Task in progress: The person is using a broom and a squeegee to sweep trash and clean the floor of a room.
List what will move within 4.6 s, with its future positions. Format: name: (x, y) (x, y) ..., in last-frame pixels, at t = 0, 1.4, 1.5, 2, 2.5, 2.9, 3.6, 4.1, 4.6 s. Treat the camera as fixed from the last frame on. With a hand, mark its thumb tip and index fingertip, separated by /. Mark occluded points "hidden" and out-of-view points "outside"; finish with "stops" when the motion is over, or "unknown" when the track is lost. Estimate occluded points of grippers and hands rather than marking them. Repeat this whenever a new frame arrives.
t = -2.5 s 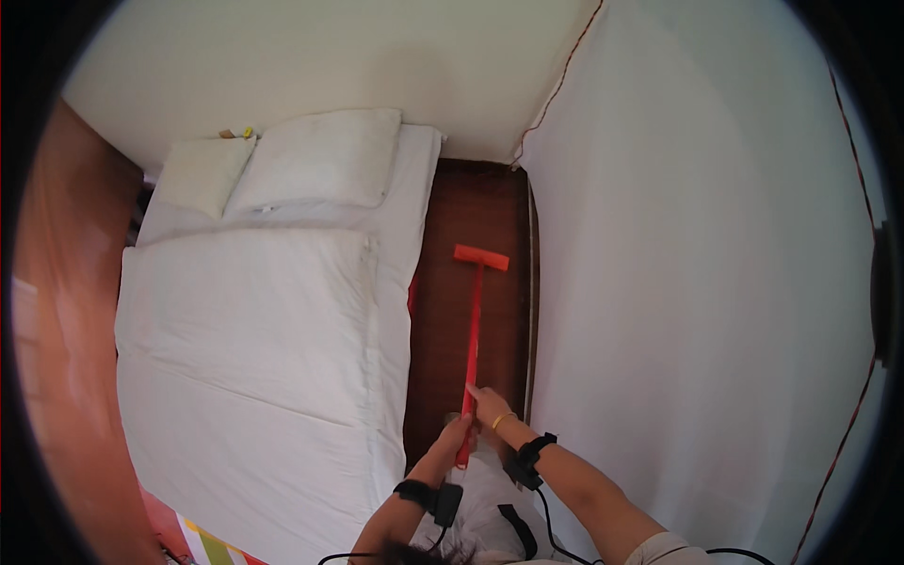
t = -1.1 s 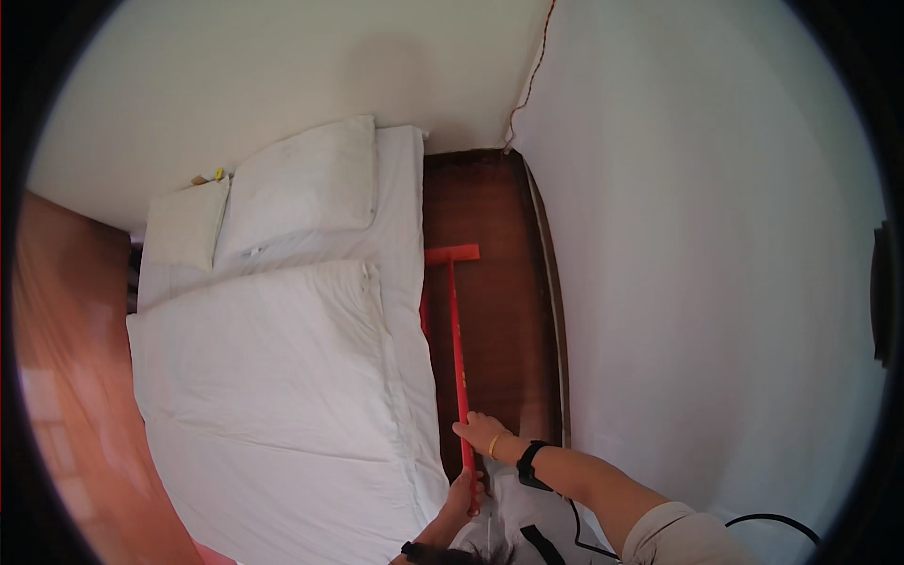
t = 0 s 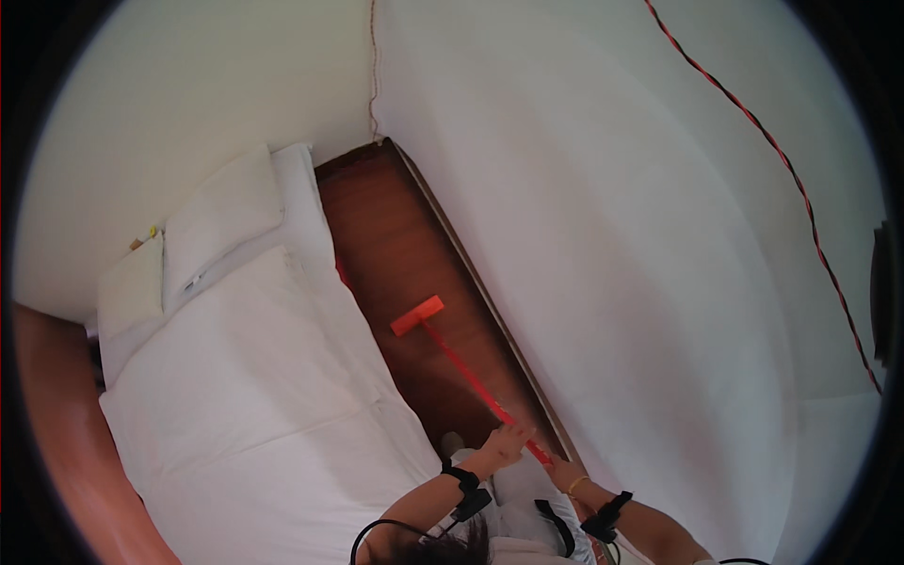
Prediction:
red long-handled squeegee: (463, 370) (467, 298) (486, 274) (530, 266) (585, 277) (549, 323) (466, 307) (436, 291) (390, 262)
left hand: (517, 452)/(529, 426) (489, 295)/(491, 287) (505, 272)/(505, 265) (575, 273)/(570, 272) (612, 293)/(611, 294) (544, 299)/(549, 308) (432, 240)/(443, 275) (383, 230)/(373, 245) (336, 197)/(330, 202)
right hand: (541, 457)/(544, 447) (498, 302)/(488, 295) (505, 281)/(501, 276) (535, 276)/(539, 273) (564, 282)/(553, 284) (529, 295)/(545, 306) (425, 260)/(428, 267) (376, 217)/(380, 227) (319, 168)/(322, 186)

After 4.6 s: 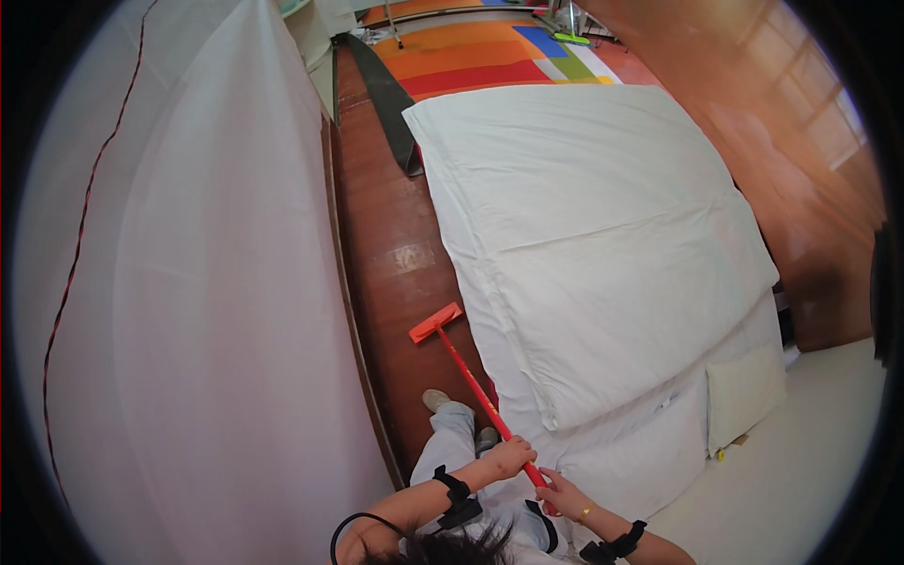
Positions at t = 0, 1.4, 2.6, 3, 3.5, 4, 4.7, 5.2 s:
red long-handled squeegee: (472, 381) (450, 288) (411, 207) (383, 163) (359, 124) (350, 104) (337, 93) (338, 77)
left hand: (522, 465)/(530, 460) (497, 368)/(501, 355) (462, 259)/(464, 251) (427, 214)/(429, 209) (381, 162)/(387, 155) (356, 138)/(361, 128) (324, 114)/(330, 115) (325, 93)/(328, 92)
right hand: (539, 489)/(538, 473) (499, 376)/(490, 363) unknown

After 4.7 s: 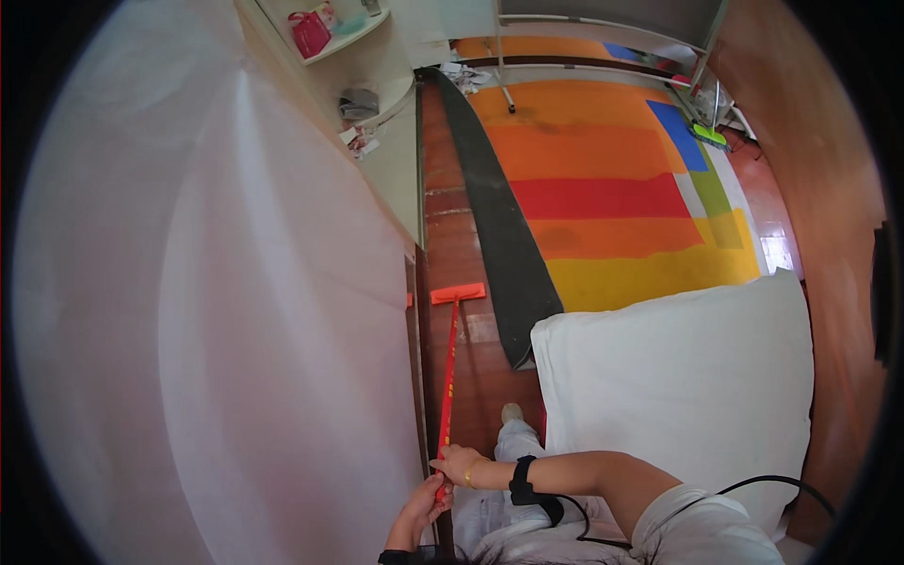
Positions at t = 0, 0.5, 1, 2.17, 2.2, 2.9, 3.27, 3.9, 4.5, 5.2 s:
red long-handled squeegee: (449, 374) (452, 350) (447, 305) (432, 173) (433, 172) (444, 189) (440, 169) (433, 177) (431, 161) (425, 115)
left hand: (439, 472)/(450, 479) (439, 437)/(446, 444) (431, 384)/(438, 391) (411, 215)/(419, 221) (413, 210)/(421, 217) (453, 235)/(452, 246) (450, 230)/(450, 238) (420, 235)/(426, 242) (425, 223)/(426, 228) (429, 140)/(431, 149)
right hand: (446, 473)/(436, 465) (444, 436)/(440, 429) (434, 386)/(433, 379) (418, 251)/(420, 252) (419, 251)/(422, 252) (456, 274)/(456, 274) (452, 244)/(454, 246) (422, 250)/(424, 254) (425, 233)/(425, 237) (430, 158)/(432, 161)

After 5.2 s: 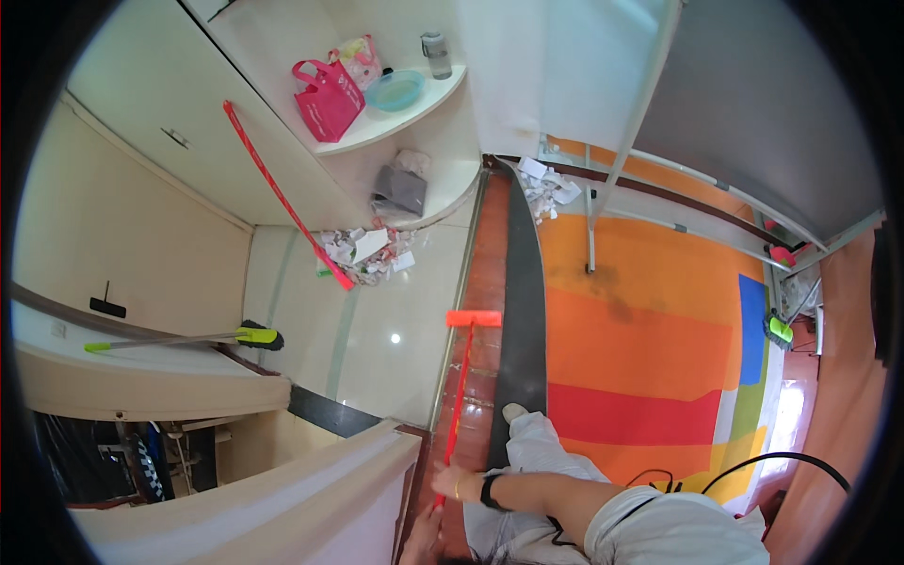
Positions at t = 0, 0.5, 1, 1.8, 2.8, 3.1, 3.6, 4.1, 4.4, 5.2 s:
red long-handled squeegee: (460, 390) (449, 363) (464, 276) (473, 223) (459, 300) (466, 316) (474, 362) (496, 402) (500, 451) (522, 467)
left hand: (442, 507)/(443, 500) (411, 480)/(417, 480) (439, 377)/(444, 377) (460, 309)/(464, 308) (488, 393)/(493, 392) (506, 417)/(506, 415) (540, 462)/(536, 461) (572, 490)/(568, 484) (596, 529)/(595, 523) (630, 531)/(628, 524)
right hand: (444, 488)/(446, 486) (420, 461)/(421, 459) (443, 367)/(444, 368) (460, 301)/(460, 303) (497, 394)/(490, 391) (502, 391)/(502, 394) (521, 429)/(521, 429) (551, 455)/(549, 455) (574, 498)/(572, 500) (607, 500)/(605, 501)

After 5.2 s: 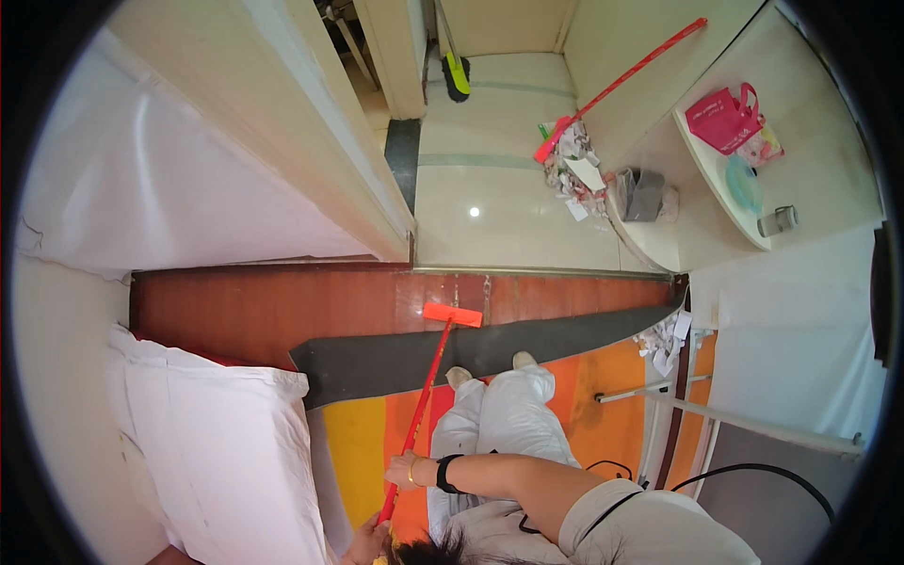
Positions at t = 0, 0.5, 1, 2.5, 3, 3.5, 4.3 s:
red long-handled squeegee: (429, 381) (458, 385) (491, 397) (518, 413) (606, 328) (733, 193) (682, 137)
left hand: (389, 517)/(391, 510) (438, 523)/(441, 518) (498, 523)/(483, 511) (496, 523)/(483, 507) (562, 398)/(555, 385) (740, 178)/(733, 167) (678, 121)/(674, 119)
right hand: (405, 478)/(402, 475) (446, 480)/(442, 478) (486, 478)/(478, 473) (494, 474)/(486, 469) (530, 352)/(533, 346) (681, 187)/(683, 191) (676, 130)/(680, 138)

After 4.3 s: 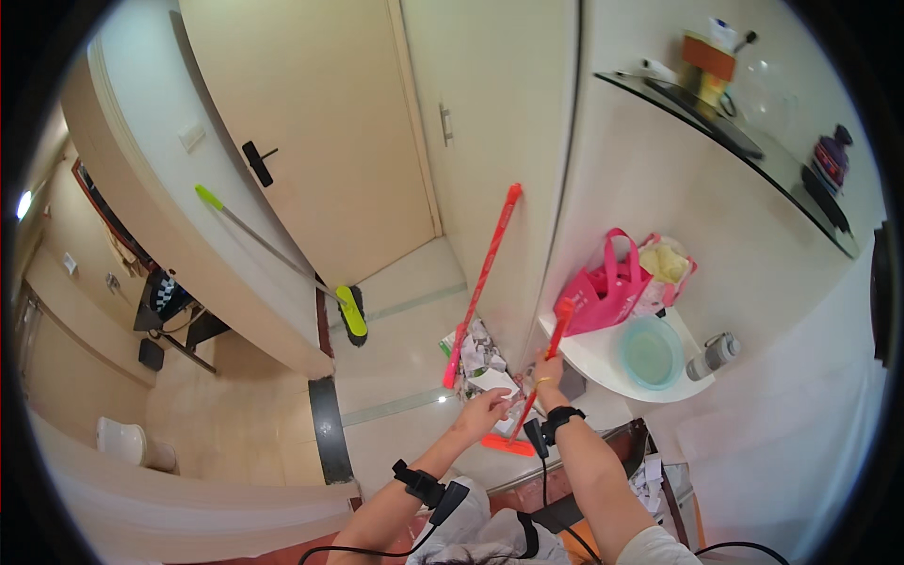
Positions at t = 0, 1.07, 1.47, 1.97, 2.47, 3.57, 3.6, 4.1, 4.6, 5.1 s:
red long-handled squeegee: (541, 379) outside stops
green flat mop with gray pole: (280, 256) (280, 256) (286, 248) (301, 273) (309, 371) outside outside outside outside outside
left hand: (506, 406)/(508, 393) (291, 306)/(295, 306) (251, 323)/(252, 325) (255, 375)/(256, 380) (214, 417)/(203, 422) unknown
right hand: (542, 351)/(551, 354) (376, 319)/(377, 319) (246, 226)/(251, 214) (268, 264)/(273, 264) (277, 377)/(268, 381) outside outside outside outside outside

